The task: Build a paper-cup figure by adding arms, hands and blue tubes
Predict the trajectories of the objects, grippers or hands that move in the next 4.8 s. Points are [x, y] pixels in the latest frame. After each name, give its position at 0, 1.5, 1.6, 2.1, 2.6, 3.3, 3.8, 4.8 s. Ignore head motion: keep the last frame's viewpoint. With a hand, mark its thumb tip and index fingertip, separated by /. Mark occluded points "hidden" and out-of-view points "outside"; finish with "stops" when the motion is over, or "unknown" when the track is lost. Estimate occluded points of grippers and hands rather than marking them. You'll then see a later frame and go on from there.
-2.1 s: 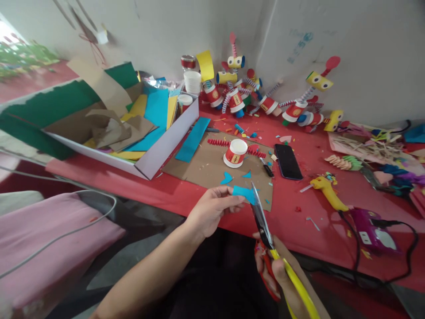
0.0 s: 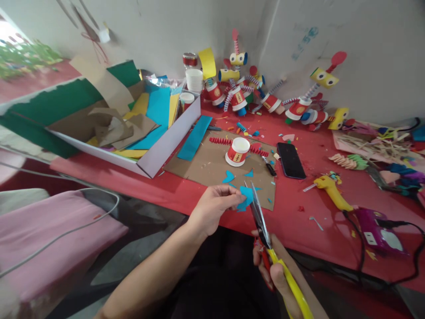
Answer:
scissors with yellow and red handles: [268, 245] [278, 245] [279, 246] [281, 246] [272, 241] [272, 244] [273, 245] [281, 206]
blue paper hand cutout: [245, 197] [244, 200] [243, 200] [243, 201] [243, 194] [247, 199] [244, 198] [207, 167]
left hand: [249, 195]/[241, 200] [249, 200]/[243, 201] [248, 201]/[243, 201] [247, 201]/[242, 202] [244, 190]/[237, 196] [248, 195]/[239, 201] [248, 195]/[238, 201] [213, 164]/[206, 168]
right hand: [277, 262]/[252, 233] [287, 268]/[262, 239] [289, 271]/[263, 240] [286, 269]/[266, 241] [290, 255]/[256, 236] [280, 258]/[256, 238] [278, 257]/[258, 239] [293, 218]/[282, 200]

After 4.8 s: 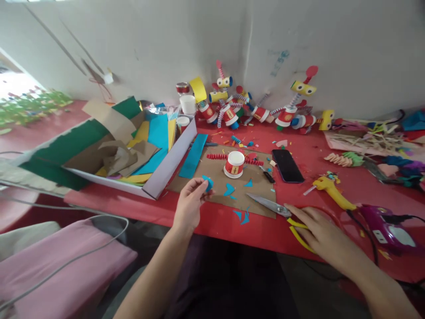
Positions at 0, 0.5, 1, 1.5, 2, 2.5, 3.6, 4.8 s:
scissors with yellow and red handles: [286, 213] [282, 203] stops
blue paper hand cutout: [208, 184] [223, 172] [229, 140] [233, 148] [234, 144] [213, 132] [244, 165] [246, 167]
yellow hot glue gun: [332, 190] [332, 190] [332, 190] [332, 190] [332, 190] [328, 186] [296, 189] [292, 186]
left hand: [213, 181]/[207, 185] [227, 172]/[225, 172] [234, 140]/[236, 141] [229, 148]/[236, 146] [234, 143]/[233, 145] [215, 131]/[213, 131] [247, 165]/[241, 170] [247, 168]/[243, 172]
right hand: [299, 224]/[285, 207] [287, 198]/[278, 195] [253, 156]/[252, 155] [268, 147]/[265, 156] [302, 162]/[298, 156] [328, 192]/[332, 188] [287, 199]/[293, 217] [283, 194]/[279, 201]

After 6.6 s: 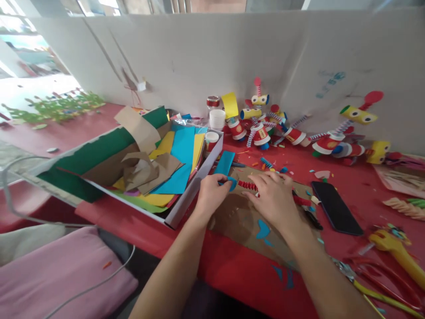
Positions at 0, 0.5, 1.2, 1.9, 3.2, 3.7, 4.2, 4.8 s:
left hand: [230, 181]/[229, 186] [232, 180]/[230, 185] [235, 182]/[232, 187] [240, 183]/[235, 187] [240, 181]/[237, 185] [238, 181]/[235, 186] stops

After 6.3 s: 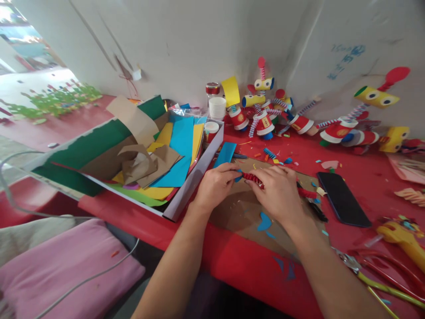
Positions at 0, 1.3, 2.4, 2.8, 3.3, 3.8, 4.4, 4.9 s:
blue paper hand cutout: [238, 177] [240, 174] [245, 176] [241, 174] [242, 172] [244, 174] stops
left hand: [234, 175]/[244, 176] [245, 184]/[243, 176] [256, 183]/[248, 177] [243, 168]/[241, 173] [249, 179]/[244, 174] stops

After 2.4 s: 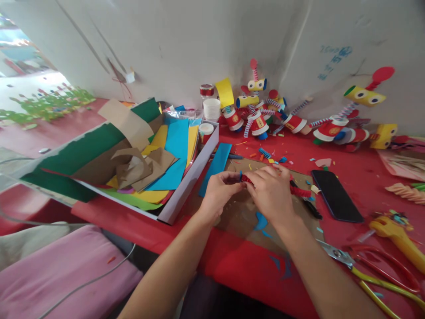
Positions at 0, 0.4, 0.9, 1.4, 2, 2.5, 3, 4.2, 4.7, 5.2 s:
left hand: [251, 184]/[243, 177] [237, 169]/[236, 174] [244, 180]/[239, 175] [242, 180]/[242, 176] [244, 179]/[242, 175] [244, 181]/[239, 173] [244, 182]/[236, 169] [228, 171]/[229, 169] [224, 165]/[226, 168] [220, 162]/[221, 163]
right hand: [248, 180]/[245, 178] [247, 179]/[246, 176] [246, 179]/[245, 176] [246, 180]/[244, 178] [247, 179]/[244, 175] [247, 180]/[245, 176] [249, 179]/[245, 177] [248, 180]/[247, 173] [247, 181]/[248, 172] [298, 223]/[293, 221]

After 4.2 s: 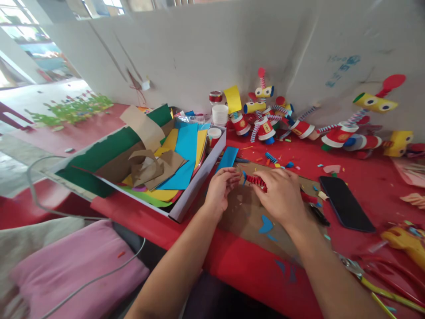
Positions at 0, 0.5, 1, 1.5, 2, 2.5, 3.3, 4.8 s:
blue paper hand cutout: [266, 225] [266, 225] [266, 225] [266, 225] [266, 225] [280, 226] [387, 287] [246, 185]
left hand: [235, 174]/[236, 171] [231, 167]/[233, 170] [227, 164]/[228, 166] [238, 204]/[245, 204] [257, 221]/[267, 219] [275, 223]/[284, 218] [317, 248]/[309, 257] [247, 183]/[245, 179]
right hand: [254, 183]/[253, 176] [254, 184]/[254, 175] [303, 226]/[298, 223] [336, 291]/[335, 290] [341, 287]/[340, 286] [337, 285]/[337, 283] [382, 284]/[368, 276] [251, 183]/[246, 180]

